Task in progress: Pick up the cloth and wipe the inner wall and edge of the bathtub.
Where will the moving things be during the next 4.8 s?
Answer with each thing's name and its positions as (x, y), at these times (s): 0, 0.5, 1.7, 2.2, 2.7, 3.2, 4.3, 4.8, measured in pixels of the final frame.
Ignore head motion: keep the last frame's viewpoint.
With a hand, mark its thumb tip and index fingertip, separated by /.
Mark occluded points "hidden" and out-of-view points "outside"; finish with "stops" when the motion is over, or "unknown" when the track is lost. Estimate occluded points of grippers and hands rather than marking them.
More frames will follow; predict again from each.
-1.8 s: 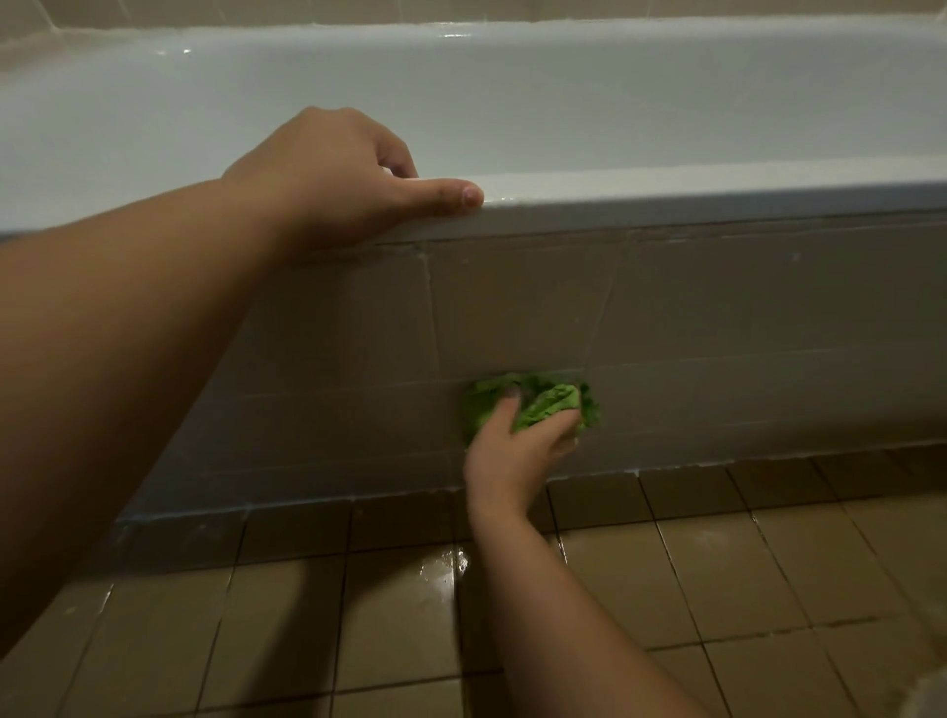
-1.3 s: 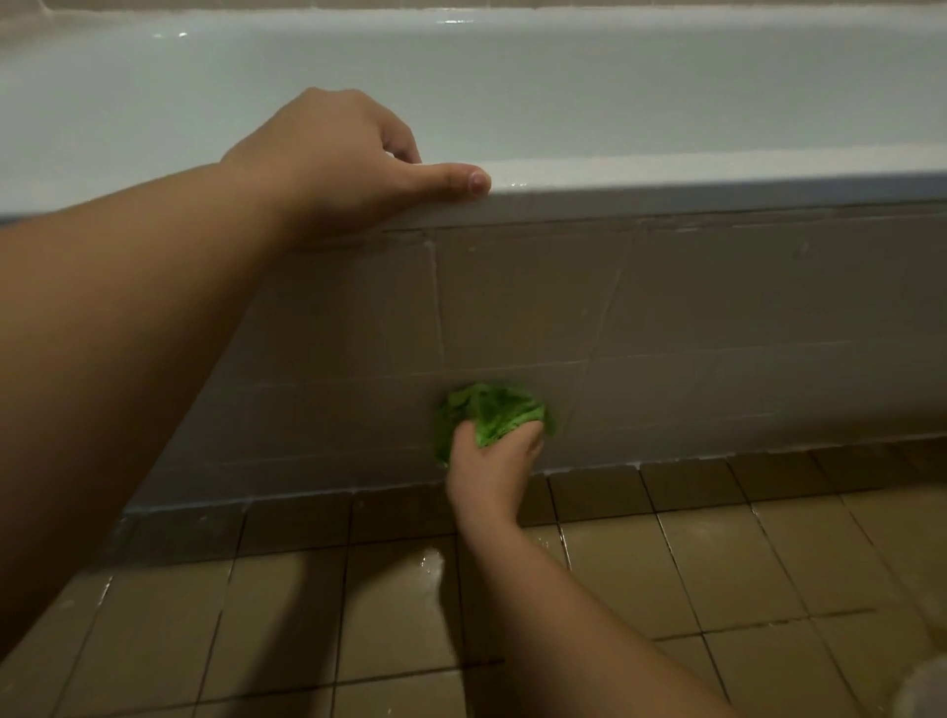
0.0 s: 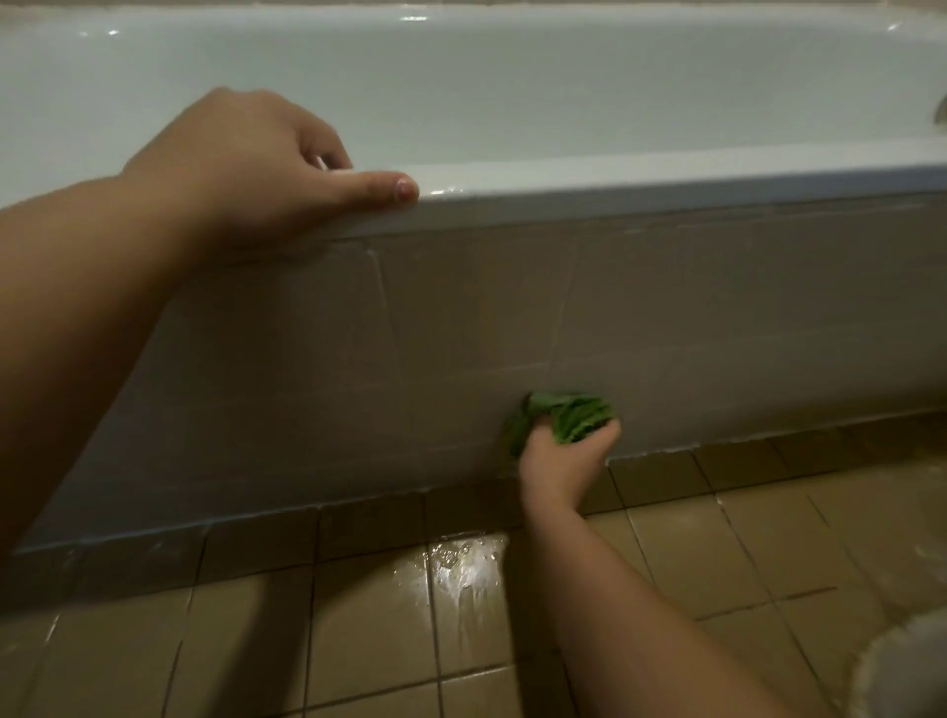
green cloth: (562, 416) (669, 309) (700, 272) (687, 313) (618, 355) (643, 370) (573, 424) (596, 441)
left hand: (414, 173)/(353, 191) (424, 165)/(381, 211) (489, 161)/(433, 217) (646, 169)/(618, 157) (695, 176)/(735, 129) (710, 177)/(756, 129) (720, 169)/(760, 129) (722, 165)/(763, 127)
right hand: (536, 420)/(584, 417) (644, 304)/(729, 273) (641, 277)/(732, 254) (639, 308)/(719, 301) (588, 351)/(653, 323) (625, 375)/(670, 368) (604, 413)/(618, 425) (634, 435)/(620, 450)

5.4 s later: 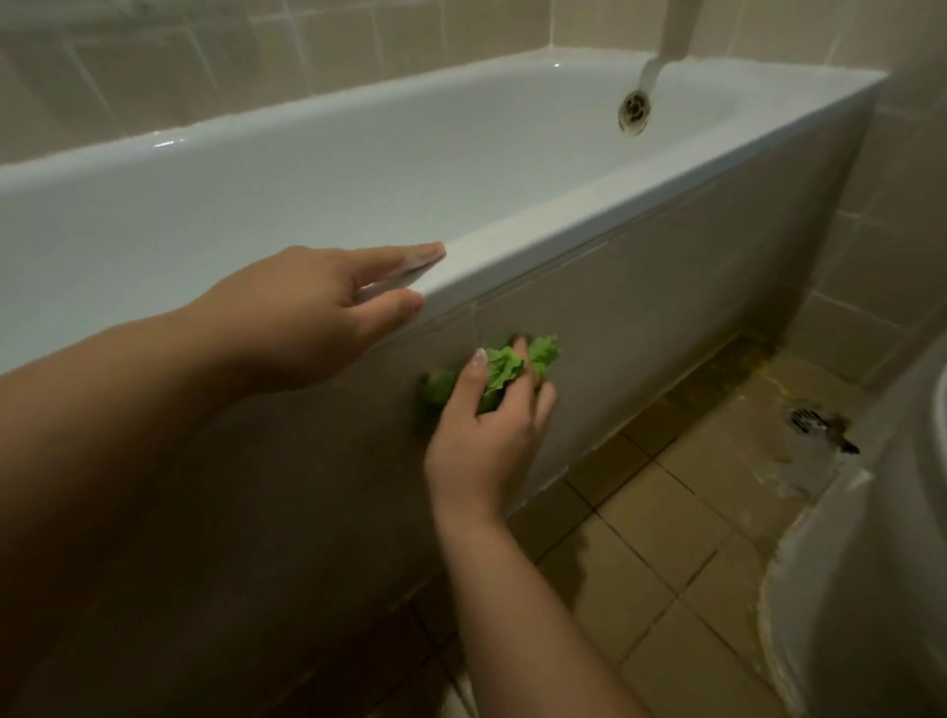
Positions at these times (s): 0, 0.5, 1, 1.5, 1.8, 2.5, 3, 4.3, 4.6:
green cloth: (500, 367) (578, 296) (552, 299) (548, 324) (538, 321) (578, 338) (536, 412) (516, 483) (526, 404)
left hand: (421, 288)/(452, 233) (435, 280)/(467, 224) (439, 274)/(473, 221) (440, 274)/(470, 224) (439, 271)/(466, 223) (450, 269)/(477, 222) (477, 263)/(503, 213) (497, 249)/(522, 205) (518, 248)/(534, 198)
right hand: (487, 354)/(518, 333) (563, 275)/(608, 253) (588, 289)/(625, 249) (507, 334)/(553, 292) (496, 319)/(541, 291) (566, 319)/(606, 315) (534, 385)/(563, 388) (549, 461)/(539, 479) (558, 374)/(576, 393)

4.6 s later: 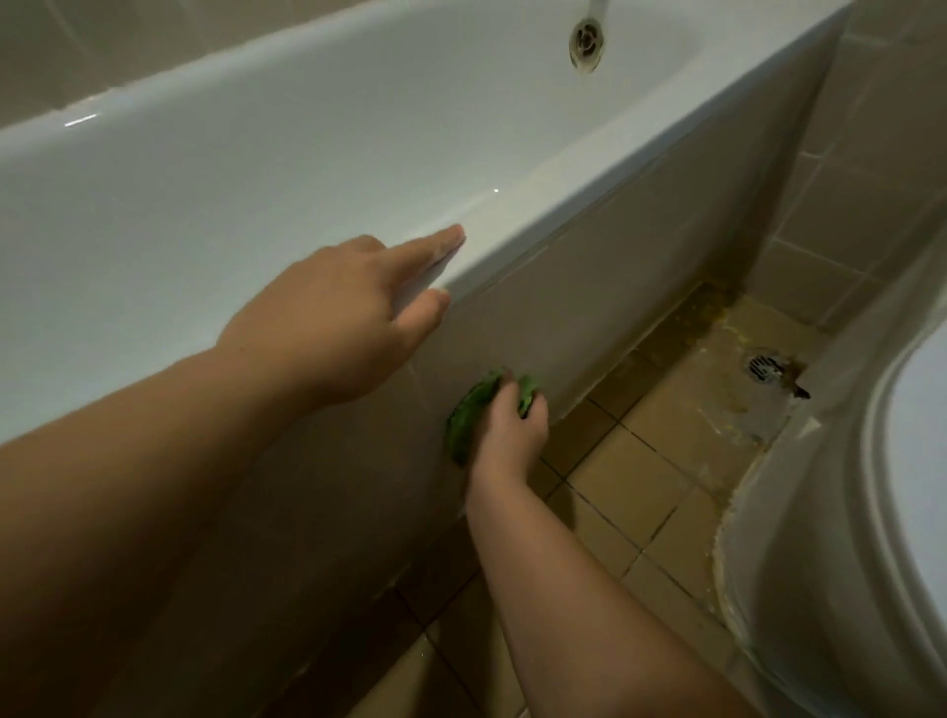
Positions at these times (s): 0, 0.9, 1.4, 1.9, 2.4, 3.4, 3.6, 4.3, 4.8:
green cloth: (484, 404) (582, 267) (619, 231) (648, 193) (623, 286) (564, 399) (570, 390) (634, 292) (691, 201)
left hand: (444, 281)/(460, 214) (528, 217)/(547, 158) (621, 158)/(639, 106) (621, 164)/(650, 106) (636, 171)/(660, 105) (648, 159)/(683, 91) (653, 155)/(690, 89) (669, 132)/(700, 82) (680, 113)/(708, 72)
right hand: (513, 374)/(535, 385) (582, 234)/(608, 253) (608, 219)/(641, 213) (633, 186)/(663, 171) (619, 271)/(638, 279) (578, 379)/(574, 389) (571, 376)/(577, 375) (637, 269)/(647, 284) (695, 185)/(713, 190)

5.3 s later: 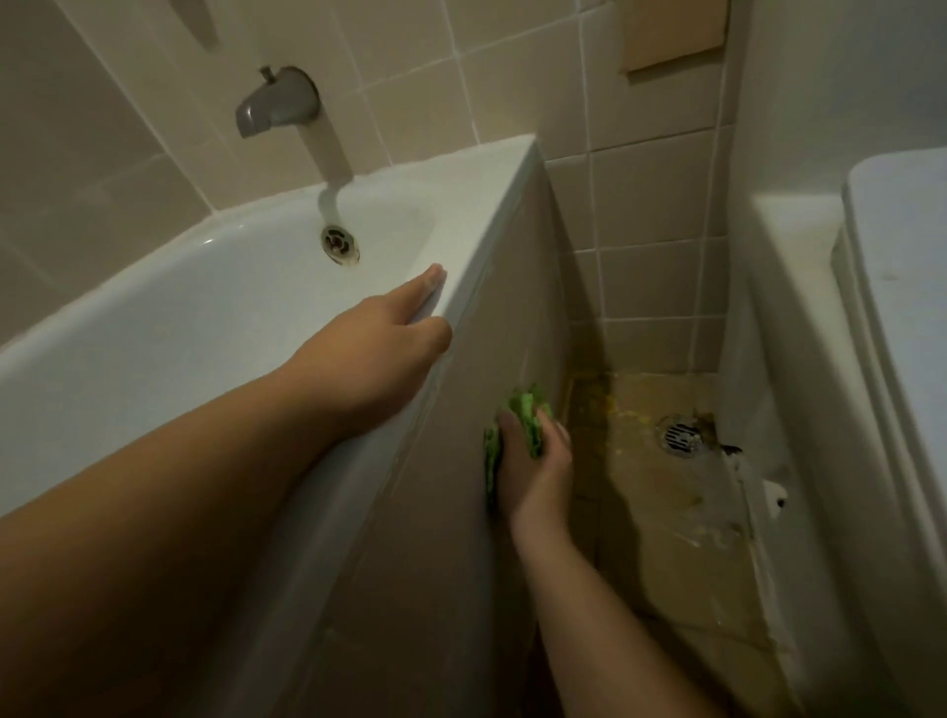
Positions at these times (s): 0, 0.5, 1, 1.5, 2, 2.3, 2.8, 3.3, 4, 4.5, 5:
green cloth: (519, 419) (534, 460) (540, 493) (508, 461) (511, 329) (529, 301) (538, 254) (542, 261) (545, 331) (551, 336) (553, 344)
left hand: (441, 316)/(447, 251) (456, 316)/(452, 247) (459, 311)/(454, 245) (459, 303)/(452, 234) (476, 254)/(454, 195) (489, 203)/(469, 167) (506, 190)/(477, 151) (513, 188)/(490, 148) (522, 173)/(510, 137) stops
right hand: (507, 413)/(519, 404) (520, 437)/(532, 438) (542, 477)/(543, 474) (500, 443)/(522, 422) (497, 301)/(521, 320) (517, 285)/(534, 292) (528, 237)/(540, 251) (533, 249)/(540, 255) (532, 316)/(541, 336) (545, 326)/(550, 331) (546, 331)/(552, 347)

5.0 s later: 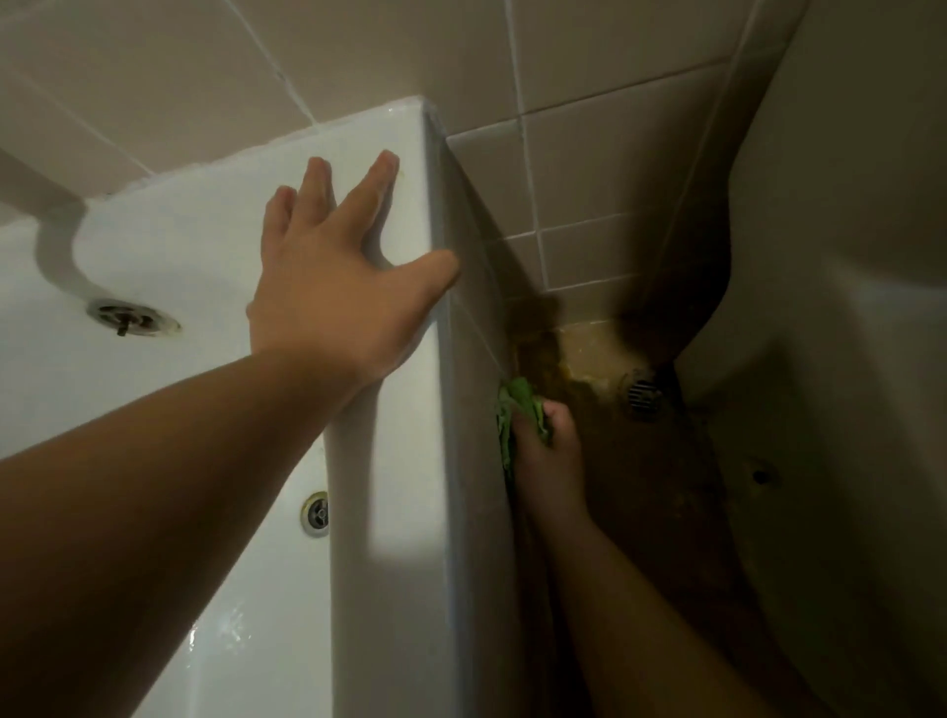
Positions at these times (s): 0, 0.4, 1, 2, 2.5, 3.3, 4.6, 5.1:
green cloth: (519, 410) hidden hidden (484, 235) (479, 216) (436, 162) (509, 321) (508, 316)

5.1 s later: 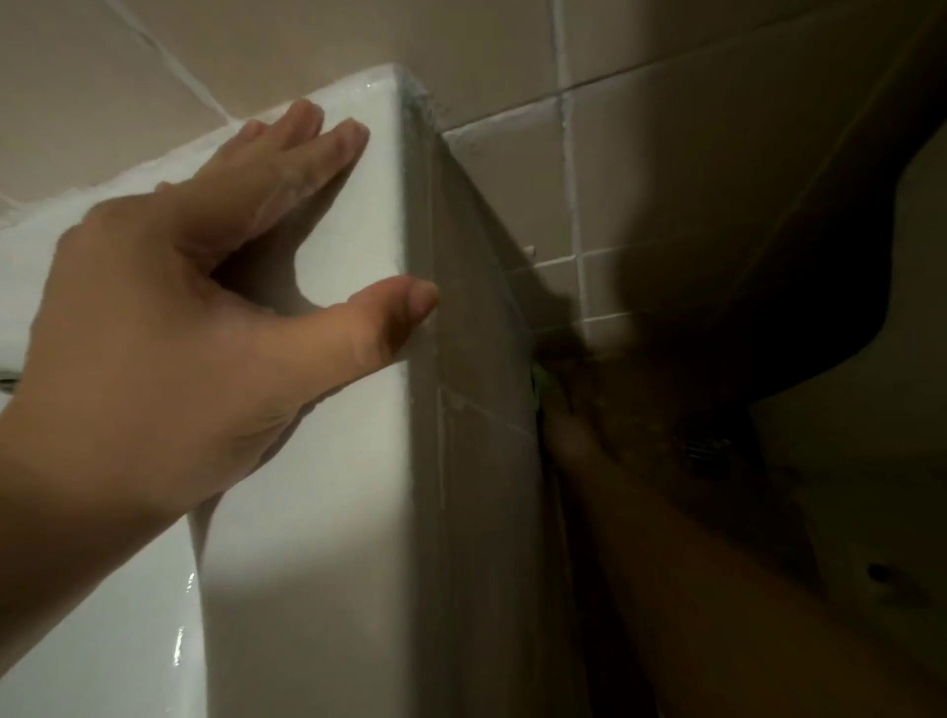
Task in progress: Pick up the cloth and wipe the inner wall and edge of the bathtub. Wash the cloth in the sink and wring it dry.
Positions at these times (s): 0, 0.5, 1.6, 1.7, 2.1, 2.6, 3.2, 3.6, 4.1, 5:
green cloth: (538, 362) (536, 353) (461, 183) (463, 243) (514, 713) hidden hidden hidden hidden hidden

